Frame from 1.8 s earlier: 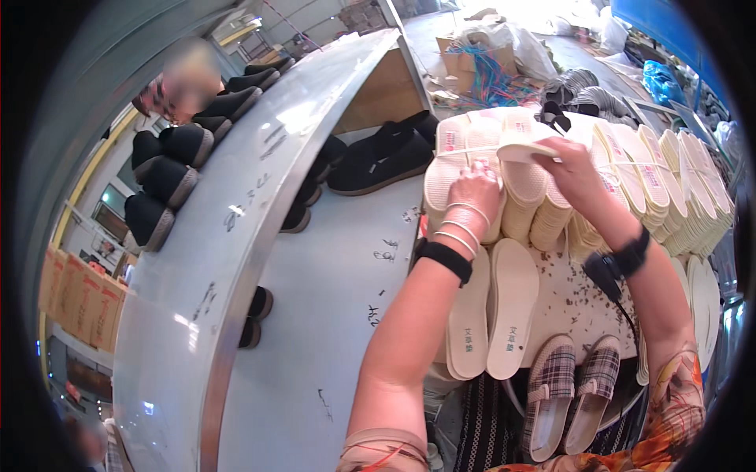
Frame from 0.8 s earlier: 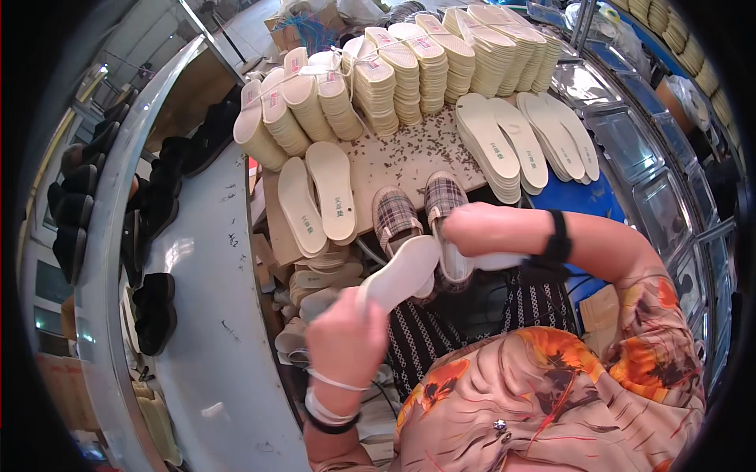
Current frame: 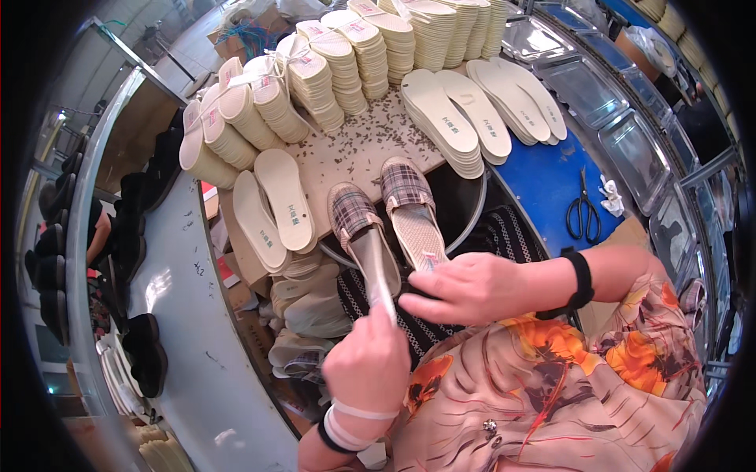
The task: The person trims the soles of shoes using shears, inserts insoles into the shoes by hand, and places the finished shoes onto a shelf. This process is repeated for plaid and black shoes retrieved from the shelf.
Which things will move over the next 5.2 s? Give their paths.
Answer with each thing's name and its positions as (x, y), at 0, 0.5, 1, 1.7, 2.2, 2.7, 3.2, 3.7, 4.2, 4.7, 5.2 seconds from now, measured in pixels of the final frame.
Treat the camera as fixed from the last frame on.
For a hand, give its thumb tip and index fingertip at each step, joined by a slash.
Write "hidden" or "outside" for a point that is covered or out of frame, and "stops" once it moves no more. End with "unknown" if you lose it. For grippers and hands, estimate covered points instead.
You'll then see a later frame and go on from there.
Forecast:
cream insole: (378, 277) hidden hidden (356, 264) hidden hidden hidden hidden hidden hidden hidden
cream insole: (419, 240) (410, 217) (406, 224) (400, 236) hidden hidden hidden hidden hidden hidden hidden
brown plaid slip-on shoe: (360, 234) (357, 231) (361, 233) (348, 260) hidden hidden hidden hidden hidden hidden hidden
brown plaid slip-on shoe: (412, 215) (406, 212) (405, 213) (395, 229) hidden hidden hidden hidden hidden hidden hidden
red plaid slip-on shoe: hidden hidden hidden hidden hidden hidden (688, 269) (632, 135) (356, 223) (329, 217) (350, 264)
red plaid slip-on shoe: hidden hidden hidden hidden hidden hidden (690, 292) (656, 164) (416, 208) (380, 238) (374, 316)
black-handled shears: (582, 210) (582, 210) (582, 210) (582, 210) (582, 210) (582, 210) (582, 210) (582, 210) (582, 210) (574, 190) (433, 218)
left hand: (388, 323)/(382, 311) (384, 261)/(383, 258) (399, 268)/(397, 256) (421, 277)/(397, 286) outside (225, 387)/(215, 373) (443, 277)/(444, 260) (451, 247)/(444, 219) (346, 231)/(340, 241) (357, 253)/(353, 249) (349, 313)/(348, 291)
right hand: (439, 301)/(417, 292) (429, 255)/(420, 248) (431, 262)/(423, 257) (440, 198)/(436, 187) (409, 247)/(399, 238) (497, 238)/(489, 225) (691, 277)/(699, 281) (638, 184)/(637, 181) (478, 212)/(482, 201) (572, 201)/(569, 182) (451, 253)/(429, 206)

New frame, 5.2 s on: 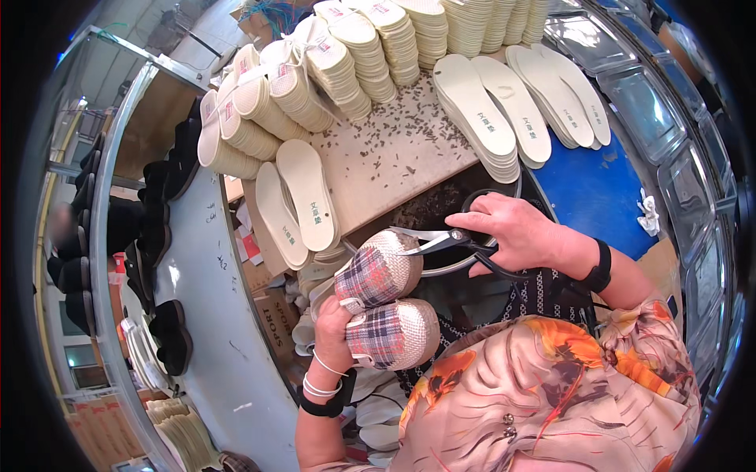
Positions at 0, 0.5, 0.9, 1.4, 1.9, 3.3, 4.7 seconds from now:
red plaid slip-on shoe: (372, 271) (362, 254) (363, 244) (365, 263) (386, 257) (426, 229) (426, 229)
red plaid slip-on shoe: (387, 336) (389, 306) (388, 302) (326, 305) (357, 289) (404, 242) (431, 294)
black-handled shears: (458, 240) (478, 273) (485, 262) (450, 270) (450, 290) (628, 213) (628, 213)
left hand: (368, 318)/(368, 298) (366, 298)/(364, 278) (370, 297)/(366, 275) (347, 294)/(370, 273) (365, 302)/(391, 282) (446, 278)/(417, 259) (382, 232)/(381, 224)
right hand: (475, 274)/(456, 222) (497, 301)/(480, 258) (490, 289)/(482, 255) (469, 288)/(453, 255) (472, 301)/(458, 270) (417, 215)/(407, 188) (415, 238)/(427, 230)

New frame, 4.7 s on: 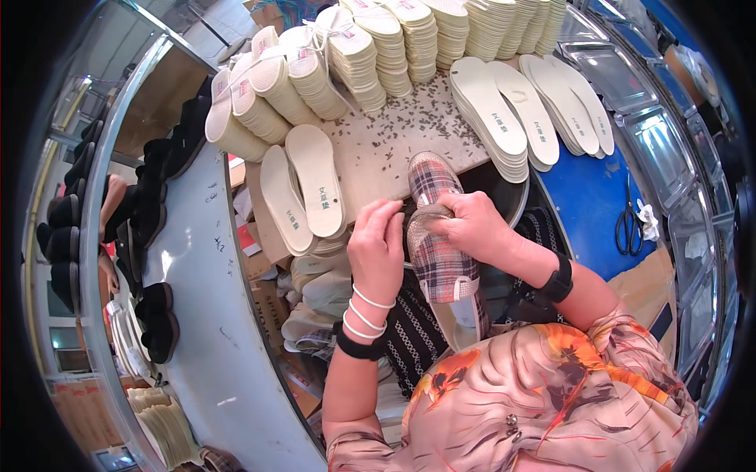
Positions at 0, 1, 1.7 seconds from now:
left hand: (395, 216)/(394, 209) (412, 224)/(414, 203) (362, 213)/(359, 215)

